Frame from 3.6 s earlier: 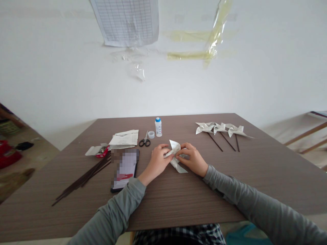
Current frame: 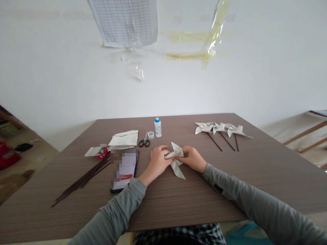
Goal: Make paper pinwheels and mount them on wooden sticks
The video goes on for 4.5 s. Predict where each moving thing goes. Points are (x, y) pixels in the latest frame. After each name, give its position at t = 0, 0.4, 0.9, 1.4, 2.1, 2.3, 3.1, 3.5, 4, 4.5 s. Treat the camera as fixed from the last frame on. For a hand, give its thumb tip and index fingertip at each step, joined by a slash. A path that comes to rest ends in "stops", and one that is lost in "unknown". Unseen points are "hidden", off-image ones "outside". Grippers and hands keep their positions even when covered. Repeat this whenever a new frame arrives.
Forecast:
thin brown wooden stick: hidden hidden hidden hidden hidden hidden hidden (97, 172) (100, 169) (130, 168)
right hand: (176, 158)/(175, 157) (176, 157)/(176, 157) (179, 155)/(176, 147) (183, 148)/(180, 147) (184, 148)/(182, 149) stops

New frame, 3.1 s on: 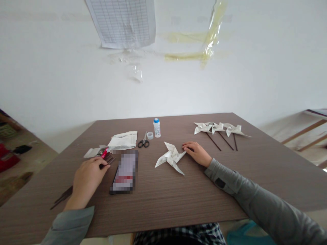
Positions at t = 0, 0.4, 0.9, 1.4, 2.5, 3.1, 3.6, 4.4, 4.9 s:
thin brown wooden stick: hidden (96, 173) (99, 171) (129, 169) (148, 170) (149, 170) (149, 170) (148, 168) (147, 168)
right hand: (183, 148)/(181, 151) (183, 148)/(181, 151) (182, 148)/(181, 151) (182, 148)/(181, 151) (183, 148)/(180, 149) (173, 155)/(174, 149) (174, 156)/(174, 149) (175, 158)/(176, 158) (177, 156)/(178, 157)

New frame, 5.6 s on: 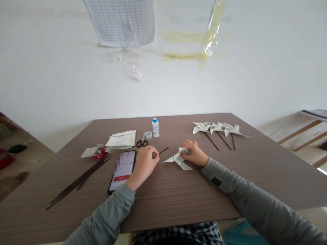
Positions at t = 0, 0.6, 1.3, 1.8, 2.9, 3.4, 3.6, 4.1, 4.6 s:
thin brown wooden stick: (153, 157) (160, 157) (163, 157) (162, 157) (162, 157) (163, 157) (163, 157) (162, 158) (160, 164)
left hand: (154, 156)/(158, 156) (161, 155)/(167, 154) (163, 157)/(168, 156) (163, 156)/(168, 155) (162, 156)/(167, 155) (162, 155)/(168, 156) (162, 156)/(168, 156) (161, 157)/(168, 157) (158, 163)/(161, 165)
right hand: (180, 155)/(178, 156) (182, 152)/(179, 154) (181, 150)/(179, 152) (181, 150)/(179, 151) (181, 151)/(175, 150) (180, 151)/(176, 151) (180, 151)/(176, 152) (179, 152)/(177, 153) (181, 156)/(182, 157)

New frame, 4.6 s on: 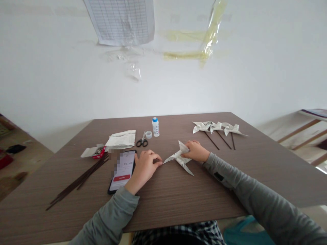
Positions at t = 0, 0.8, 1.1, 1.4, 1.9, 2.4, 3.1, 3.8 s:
thin brown wooden stick: (161, 163) (161, 164) (162, 163) (162, 164) (164, 165) (165, 168) (170, 173) (170, 173)
left hand: (159, 163)/(162, 164) (157, 165)/(162, 166) (157, 165)/(162, 166) (158, 165)/(163, 167) (159, 166)/(163, 168) (163, 170)/(165, 171) (170, 175)/(171, 174) (170, 175)/(171, 173)

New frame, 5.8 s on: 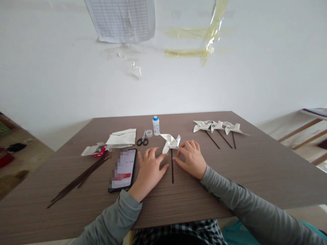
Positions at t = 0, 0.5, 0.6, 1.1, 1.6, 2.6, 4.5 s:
folded paper pinwheel head: (171, 142) (173, 141) (173, 140) (183, 132) (190, 127) stops
thin brown wooden stick: (172, 164) (184, 153) (185, 152) (191, 143) (198, 138) (201, 138) (201, 138)
paper pinwheel on a stick: (233, 128) (233, 128) (233, 128) (233, 128) (237, 132) (241, 132) (241, 132)
left hand: (163, 164)/(166, 156) (158, 159)/(162, 154) (158, 160)/(162, 154) (159, 163)/(162, 156) (158, 165)/(161, 158) (164, 167)/(166, 158) unknown
right hand: (174, 158)/(177, 156) (183, 154)/(185, 156) (185, 153)/(186, 156) (192, 144)/(191, 147) (198, 138)/(198, 141) (177, 152)/(173, 143) (173, 161)/(168, 151)

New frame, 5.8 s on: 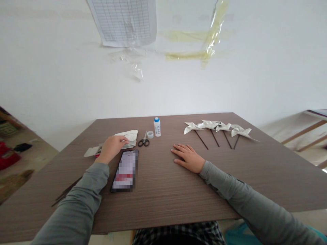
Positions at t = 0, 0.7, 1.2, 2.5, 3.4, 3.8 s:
square sheet of printed paper: (126, 139) (152, 153) (163, 157) (166, 160) stops
left hand: (129, 141)/(128, 143) (154, 162)/(156, 164) (169, 168)/(169, 172) (167, 166)/(163, 153) stops
right hand: (174, 161)/(169, 151) (177, 158)/(173, 154) (182, 155)/(185, 157) (175, 158)/(167, 153) (177, 159)/(172, 147) (176, 162)/(166, 154)

